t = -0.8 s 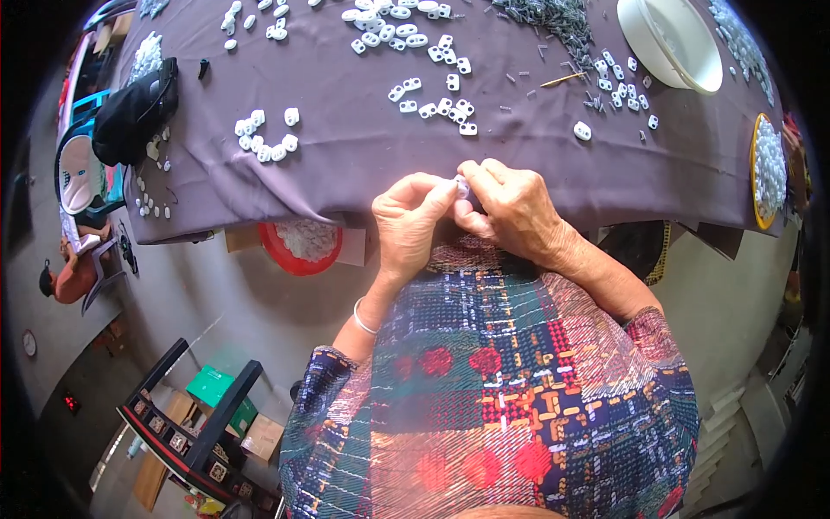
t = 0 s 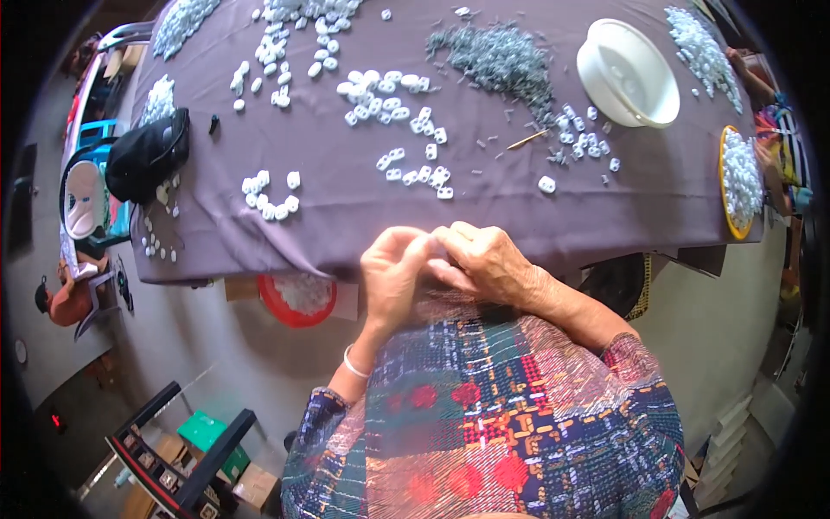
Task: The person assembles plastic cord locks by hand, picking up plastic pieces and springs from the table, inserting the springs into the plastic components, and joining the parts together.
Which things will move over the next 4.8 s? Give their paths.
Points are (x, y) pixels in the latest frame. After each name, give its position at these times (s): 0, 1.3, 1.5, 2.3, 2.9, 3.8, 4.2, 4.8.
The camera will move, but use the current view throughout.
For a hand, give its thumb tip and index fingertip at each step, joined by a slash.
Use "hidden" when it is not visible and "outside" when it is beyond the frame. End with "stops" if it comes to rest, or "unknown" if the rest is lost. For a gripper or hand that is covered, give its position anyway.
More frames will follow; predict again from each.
white plastic cord lock piece: (383, 162) (383, 170) (424, 171) (518, 161) (491, 179) (451, 205) stops
small gray metal spring: hidden hidden hidden hidden (445, 171) (437, 207) stops
left hand: (420, 236)/(421, 236) (376, 170)/(373, 163) (396, 178)/(397, 168) (455, 180)/(453, 167) (444, 178)/(436, 168) (437, 216)/(426, 197) stops
right hand: (441, 257)/(450, 247) (472, 158)/(471, 149) (437, 177)/(435, 165) (515, 167)/(509, 164) (497, 192)/(498, 185) (458, 205)/(455, 203) stops

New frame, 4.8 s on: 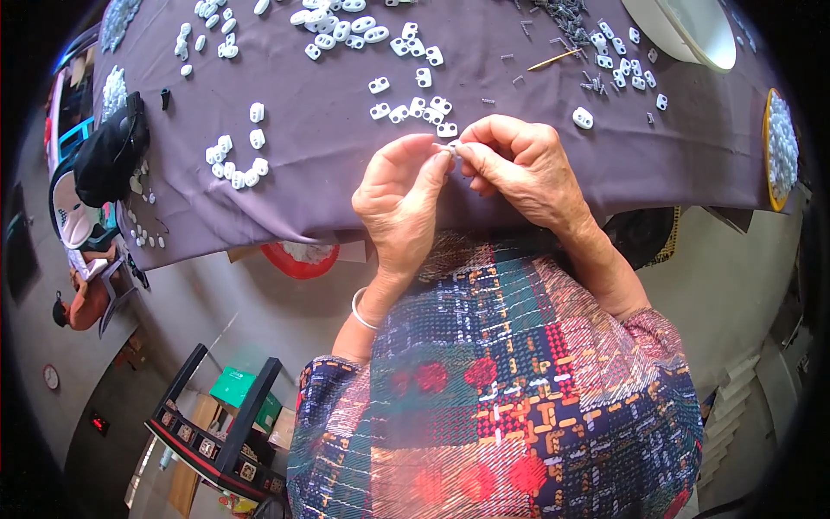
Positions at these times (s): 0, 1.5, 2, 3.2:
white plastic cord lock piece: (453, 147) (462, 139) (460, 134) (385, 129)
left hand: (444, 158)/(427, 137) (453, 150)/(452, 147) (454, 146)/(453, 143) (364, 132)/(364, 116)
right hand: (462, 147)/(459, 145) (468, 135)/(462, 137) (466, 133)/(461, 140) (469, 128)/(466, 131)

